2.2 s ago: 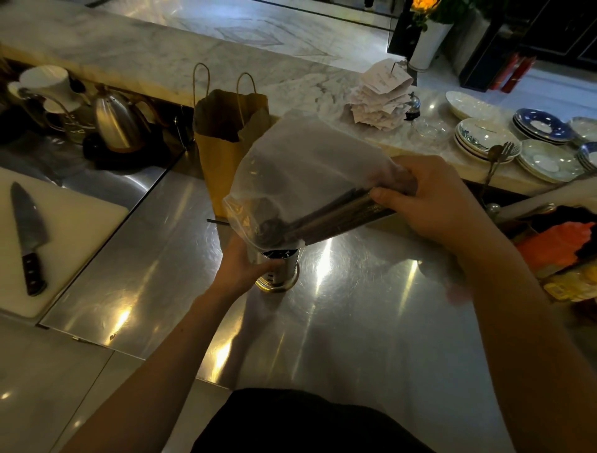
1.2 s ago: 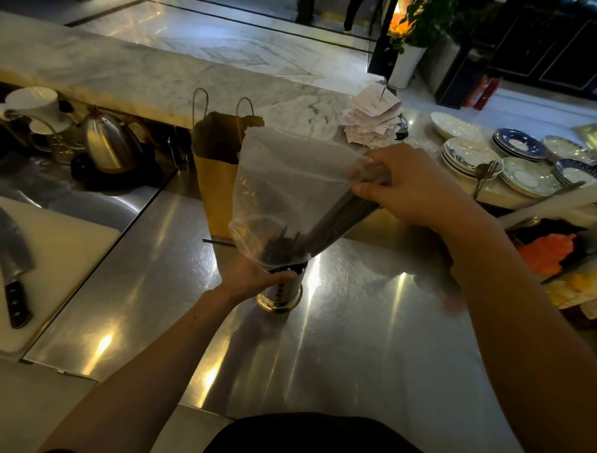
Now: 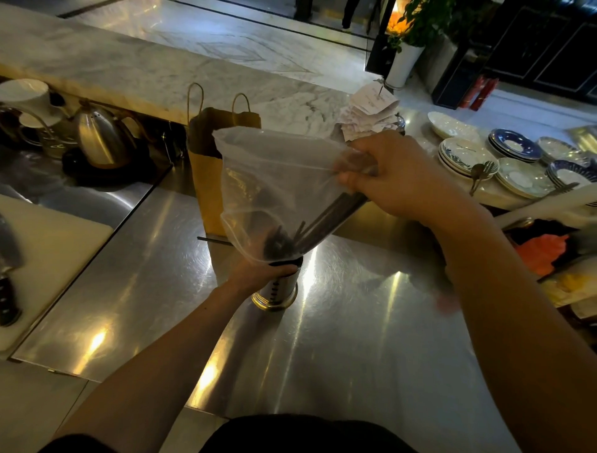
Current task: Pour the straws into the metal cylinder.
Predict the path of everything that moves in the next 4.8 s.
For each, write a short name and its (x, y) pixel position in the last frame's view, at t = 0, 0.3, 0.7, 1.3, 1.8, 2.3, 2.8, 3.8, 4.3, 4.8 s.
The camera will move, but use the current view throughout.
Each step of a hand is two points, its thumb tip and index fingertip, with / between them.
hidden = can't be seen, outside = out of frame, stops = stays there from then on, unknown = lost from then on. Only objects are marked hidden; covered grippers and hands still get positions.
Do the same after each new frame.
clear plastic bag: (287, 190) (287, 186) (286, 189) (281, 188) (278, 190) (278, 190) (284, 177) (283, 165) (275, 164) (281, 165)
bunch of black straws: (303, 234) (293, 237) (291, 242) (283, 244) (282, 248) (279, 246) (283, 247) (286, 256) stops
left hand: (294, 266)/(277, 232) (295, 268)/(280, 239) (295, 261)/(277, 235) (298, 264)/(278, 240) (300, 266)/(275, 236) (299, 262)/(279, 235) (296, 261)/(278, 236) (282, 246)/(277, 247) (282, 245)/(279, 247) (277, 244)/(276, 247)
right hand: (338, 172)/(337, 165) (337, 169)/(337, 165) (336, 173)/(338, 167) (331, 174)/(333, 172) (330, 171)/(331, 166) (323, 170)/(323, 161) (332, 163)/(333, 163) (350, 149)/(336, 146) (338, 150)/(326, 146) (350, 151)/(337, 146)

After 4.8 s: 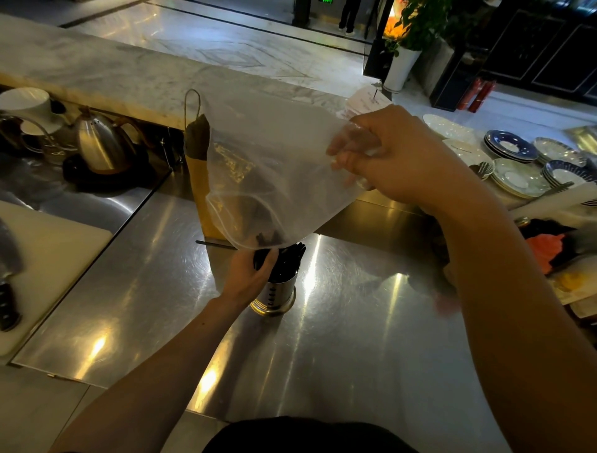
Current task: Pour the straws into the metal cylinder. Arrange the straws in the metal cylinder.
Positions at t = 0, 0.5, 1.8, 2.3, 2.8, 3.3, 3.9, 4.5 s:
clear plastic bag: (275, 168) (299, 178) (390, 277) (364, 292) stops
single black straw: (217, 245) (217, 245) (217, 245) (217, 245) (217, 245) (217, 245) (227, 261) (268, 231)
left hand: (274, 247)/(273, 250) (268, 247)/(263, 261) (299, 272)/(273, 236) (288, 279)/(266, 251) (256, 269)/(249, 246) (222, 255)/(225, 245) (214, 268)/(215, 266) (274, 247)/(274, 245)
right hand: (341, 154)/(329, 149) (357, 173)/(350, 169) (398, 316)/(389, 313) (383, 327)/(377, 346) (343, 303)/(346, 309) (258, 301)/(305, 262) (262, 290)/(294, 261) (268, 293)/(298, 263)

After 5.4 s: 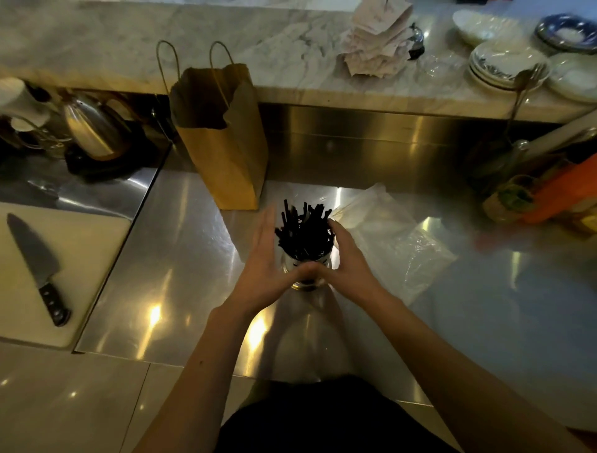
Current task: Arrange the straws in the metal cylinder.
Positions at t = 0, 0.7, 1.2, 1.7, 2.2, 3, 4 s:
bunch of black straws: (305, 232) (305, 232) (305, 234) (309, 235) (319, 212) (312, 183) (319, 177)
left hand: (315, 264)/(276, 207) (299, 245)/(293, 236) (295, 235)/(293, 221) (293, 242)/(292, 231) (328, 214)/(329, 194) (314, 184)/(331, 190) (320, 180)/(337, 188)
right hand: (304, 260)/(321, 221) (314, 243)/(315, 232) (321, 225)/(321, 221) (332, 218)/(336, 216) (331, 182)/(336, 173) (333, 140)/(331, 113) (342, 132)/(340, 110)

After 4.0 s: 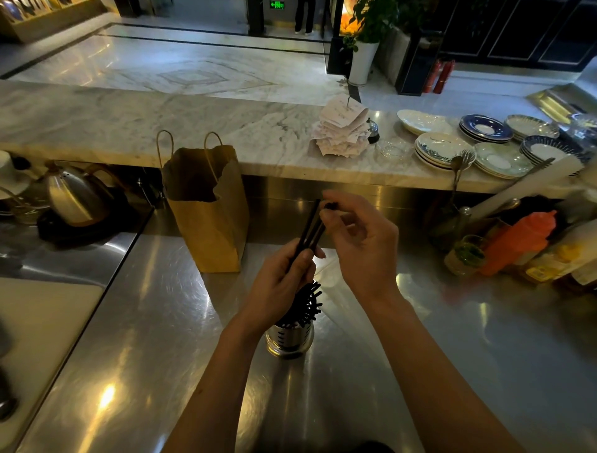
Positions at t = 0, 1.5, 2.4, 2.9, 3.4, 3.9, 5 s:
bunch of black straws: (306, 248) (278, 256) (295, 264) (302, 265) (275, 290) (262, 292) (262, 264)
left hand: (306, 250)/(321, 256) (280, 251)/(292, 249) (298, 266)/(312, 271) (306, 267)/(322, 280) (282, 278)/(297, 281) (268, 278)/(283, 275) (266, 244)/(278, 256)
right hand: (325, 213)/(323, 196) (295, 267)/(288, 258) (318, 228)/(318, 208) (302, 232)/(299, 228) (312, 264)/(317, 254) (301, 287)/(314, 272) (300, 242)/(303, 243)

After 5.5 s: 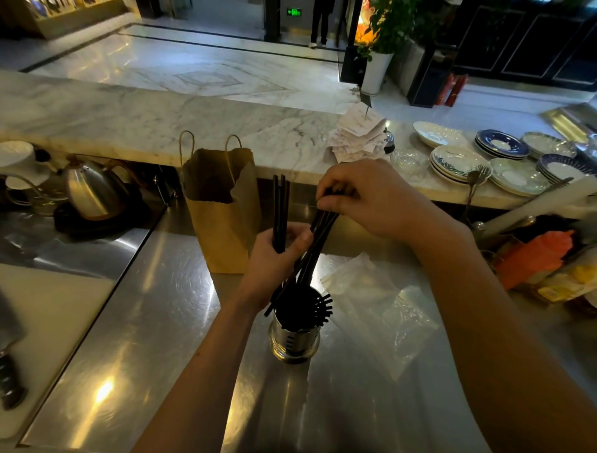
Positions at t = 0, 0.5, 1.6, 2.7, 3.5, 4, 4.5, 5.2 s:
bunch of black straws: (298, 248) (300, 272) (305, 278) (316, 281) (319, 282) (322, 285) (327, 288) (269, 277)
left hand: (312, 230)/(314, 232) (314, 254)/(325, 273) (318, 267)/(338, 273) (326, 270)/(344, 277) (331, 277)/(343, 277) (330, 278)/(347, 275) (333, 274)/(345, 292) (278, 252)/(283, 249)
right hand: (321, 202)/(318, 198) (313, 217)/(312, 201) (330, 233)/(334, 211) (336, 231)/(333, 216) (346, 235)/(341, 219) (344, 238)/(344, 221) (323, 231)/(322, 217) (309, 263)/(302, 242)

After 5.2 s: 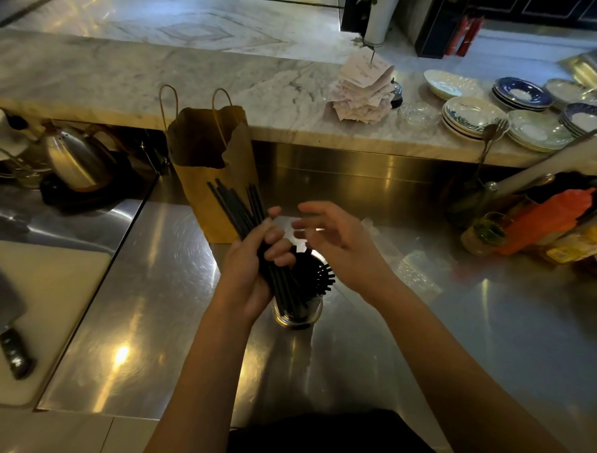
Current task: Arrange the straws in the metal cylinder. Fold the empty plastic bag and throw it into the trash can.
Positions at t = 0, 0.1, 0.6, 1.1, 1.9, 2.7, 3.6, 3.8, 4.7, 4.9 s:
bunch of black straws: (266, 248) (264, 249) (313, 244) (336, 237) (328, 235) (297, 268) (308, 264) stops
left hand: (276, 220)/(280, 217) (266, 221)/(270, 226) (311, 244)/(311, 224) (340, 224)/(365, 230) (335, 275)/(332, 242) (280, 239)/(285, 225) (320, 269)/(324, 253) (318, 270)/(320, 253) (372, 269)/(365, 238) (401, 279)/(395, 251)
right hand: (309, 231)/(301, 209) (310, 247)/(305, 220) (285, 238)/(330, 190) (355, 179)/(360, 190) (326, 185)/(328, 208) (288, 250)/(289, 260) (306, 285)/(328, 223) (305, 297)/(332, 232) (370, 287)/(382, 245) (394, 272)/(407, 240)

